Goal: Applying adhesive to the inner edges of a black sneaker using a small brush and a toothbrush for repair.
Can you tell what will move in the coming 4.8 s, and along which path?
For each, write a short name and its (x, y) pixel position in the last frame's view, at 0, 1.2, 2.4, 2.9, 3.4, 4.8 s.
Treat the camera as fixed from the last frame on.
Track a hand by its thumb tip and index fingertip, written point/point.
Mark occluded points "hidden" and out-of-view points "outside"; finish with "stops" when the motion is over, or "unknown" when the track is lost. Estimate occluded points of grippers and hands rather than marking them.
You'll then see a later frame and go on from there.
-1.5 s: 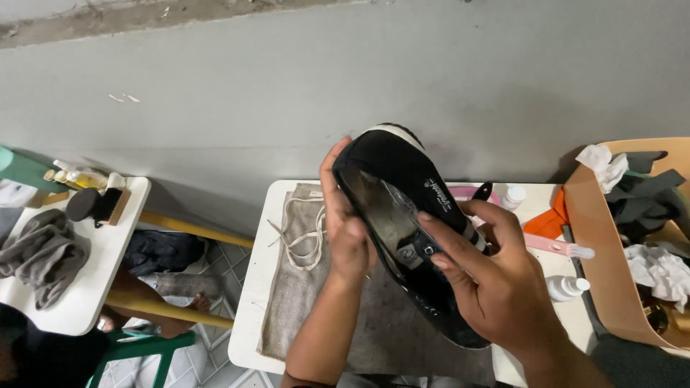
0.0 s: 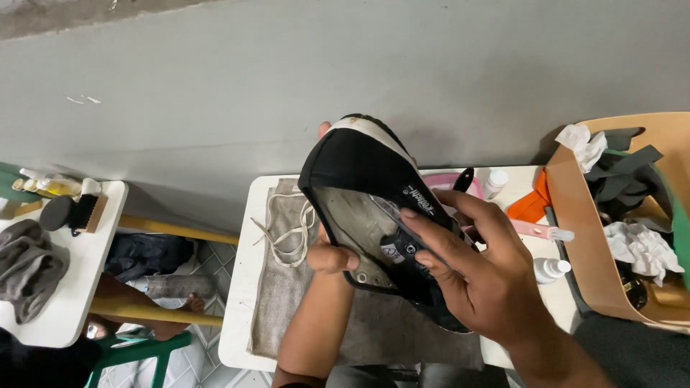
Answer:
black sneaker with white stripes: (379, 221) (322, 208) (421, 210) (436, 243) (441, 242) (422, 251)
clear toothbrush: (392, 210) hidden hidden hidden hidden (581, 189)
left hand: (354, 249)/(362, 177) (232, 249)/(253, 174) (427, 251)/(422, 186) (351, 199)/(363, 201) (317, 181)/(331, 134) (347, 195)/(424, 164)
right hand: (425, 248)/(410, 214) (549, 254)/(507, 249) (447, 211)/(461, 241) (469, 208)/(485, 240) (477, 189)/(472, 204) (463, 231)/(452, 222)

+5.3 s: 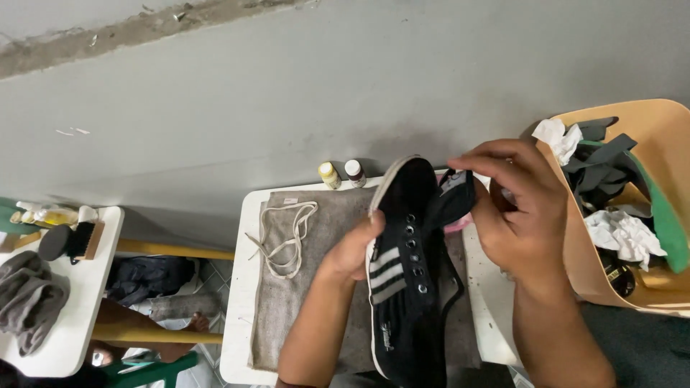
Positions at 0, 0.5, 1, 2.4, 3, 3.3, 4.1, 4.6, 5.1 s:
black sneaker with white stripes: (410, 269) (392, 258) (373, 250) (350, 224) (356, 234) (351, 238) (347, 238) (340, 236) (334, 231)
clear toothbrush: (545, 200) (548, 216) hidden (413, 231) (408, 233) (405, 233) (408, 252) (410, 260) (412, 264)
left hand: (376, 216)/(416, 216) (314, 171)/(404, 168) (302, 167)/(375, 149) (246, 179)/(310, 150) (258, 198)/(319, 144) (268, 210)/(321, 147) (259, 209)/(315, 147) (250, 207)/(304, 146) (239, 210)/(291, 142)
right hand: (480, 181)/(459, 159) (430, 237)/(460, 241) (507, 185)/(487, 207) (478, 276)/(448, 246) (429, 252)/(411, 221) (427, 275)/(413, 242) (439, 295)/(423, 261) (445, 303)/(426, 273) (454, 301)/(436, 272)

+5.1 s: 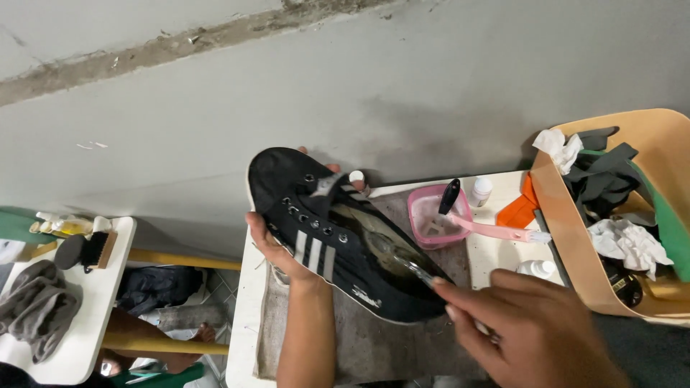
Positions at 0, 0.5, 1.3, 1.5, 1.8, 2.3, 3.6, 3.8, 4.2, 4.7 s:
black sneaker with white stripes: (340, 237) (317, 205) (322, 216) (325, 213) (326, 217) (325, 222) (311, 227) (310, 226) (315, 224) (326, 226)
clear toothbrush: (415, 269) (450, 222) (490, 211) (416, 242) (373, 268) (379, 249) (388, 262) (384, 263) (376, 264) (381, 241)
left hand: (249, 216)/(299, 152) (228, 202)/(273, 155) (235, 206)/(285, 152) (237, 210)/(286, 155) (244, 224)/(279, 158) (243, 227)/(281, 159) (220, 239)/(275, 160) (221, 238)/(277, 160) (232, 237)/(265, 166) (248, 237)/(280, 166)
right hand: (457, 305)/(439, 277) (467, 232)/(459, 225) (528, 238)/(517, 209) (468, 263)/(456, 237) (395, 285)/(386, 261) (401, 258)/(392, 239) (425, 255)/(424, 251) (417, 262)/(416, 258) (390, 273)/(398, 258) (394, 253)/(411, 255)

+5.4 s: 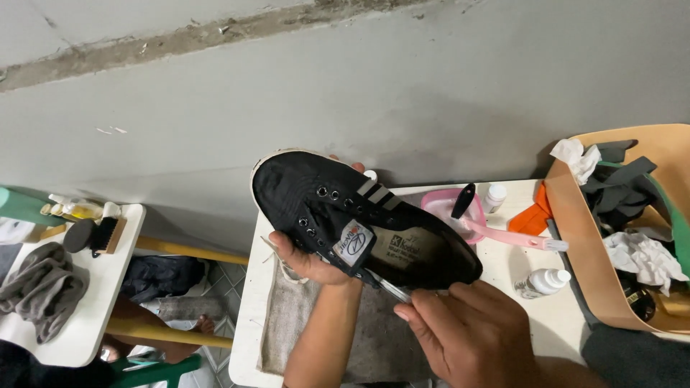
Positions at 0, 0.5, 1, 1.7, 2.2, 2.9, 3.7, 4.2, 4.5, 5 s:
black sneaker with white stripes: (361, 224) (395, 224) (404, 226) (395, 214) (386, 211) (346, 201) (366, 242) (389, 267) (389, 272) (390, 274)
clear toothbrush: (392, 289) (395, 286) hidden hidden (399, 246) (518, 199) (457, 215) (472, 207) (458, 224) (460, 218)
left hand: (274, 235)/(313, 163) (345, 242)/(367, 188) (395, 278)/(295, 190) (409, 258)/(307, 164) (386, 245)/(308, 166) (317, 224)/(270, 164) (345, 242)/(327, 183) (378, 251)/(361, 215) (388, 281)/(387, 241) (375, 259)/(374, 253)
right hand: (402, 307)/(420, 304) (396, 300)/(415, 295) (402, 292)/(420, 292) (409, 273)/(418, 276) (411, 260)/(418, 253) (573, 222)/(559, 220) (460, 207)/(457, 202) (474, 198)/(468, 196) (462, 201)/(461, 205) (465, 207)/(457, 207)

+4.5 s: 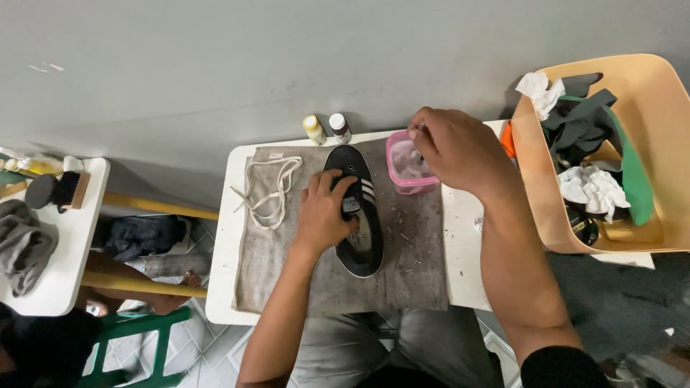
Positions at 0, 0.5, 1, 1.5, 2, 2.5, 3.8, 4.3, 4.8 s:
black sneaker with white stripes: (356, 211) (355, 212) (353, 208) (345, 209) (353, 207) (358, 205) (313, 106) (312, 94) (297, 112)
clear toothbrush: (414, 153) (413, 146) (419, 145) (429, 111) (396, 144) (394, 156) (395, 130) stops
left hand: (355, 220)/(354, 181) (341, 198)/(339, 192) (369, 202)/(356, 200) (322, 216)/(328, 202) (307, 233)/(330, 191) (309, 248)/(330, 192) (228, 145)/(279, 98) (227, 137)/(282, 93) (215, 151)/(268, 100)
right hand: (419, 130)/(420, 136) (421, 135)/(415, 138) (429, 136)/(422, 137) (454, 79)/(445, 95) (418, 98)/(414, 114) (420, 104)/(416, 122) (532, 104)/(523, 95) (589, 185)/(593, 162) (472, 225)/(520, 193)

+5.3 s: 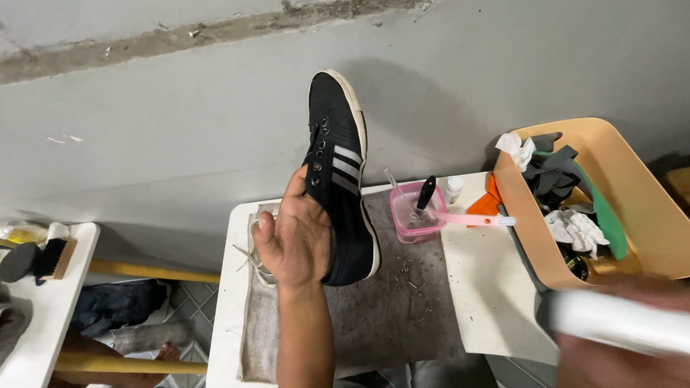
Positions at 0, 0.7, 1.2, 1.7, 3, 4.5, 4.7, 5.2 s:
black sneaker with white stripes: (340, 180) (342, 178) (352, 177) (355, 178) (354, 176) (353, 175) (360, 176) (339, 166)
white spray bottle: (620, 321) (446, 203) (436, 217) (440, 206) (474, 202) (505, 203) (535, 182) (503, 150)
left hand: (262, 214)/(319, 166) (266, 197)/(328, 157) (271, 196)/(337, 157) (274, 198)/(340, 158) (264, 205)/(335, 156) (261, 222)/(337, 167) (260, 225)/(338, 165) (239, 223)/(320, 188)
right hand: (527, 270)/(527, 240) (436, 222)/(447, 144) (433, 224)/(407, 172) (440, 205)/(421, 159) (469, 203)/(462, 166) (503, 207)/(513, 175) (543, 185)/(575, 148) (496, 149)/(498, 139)

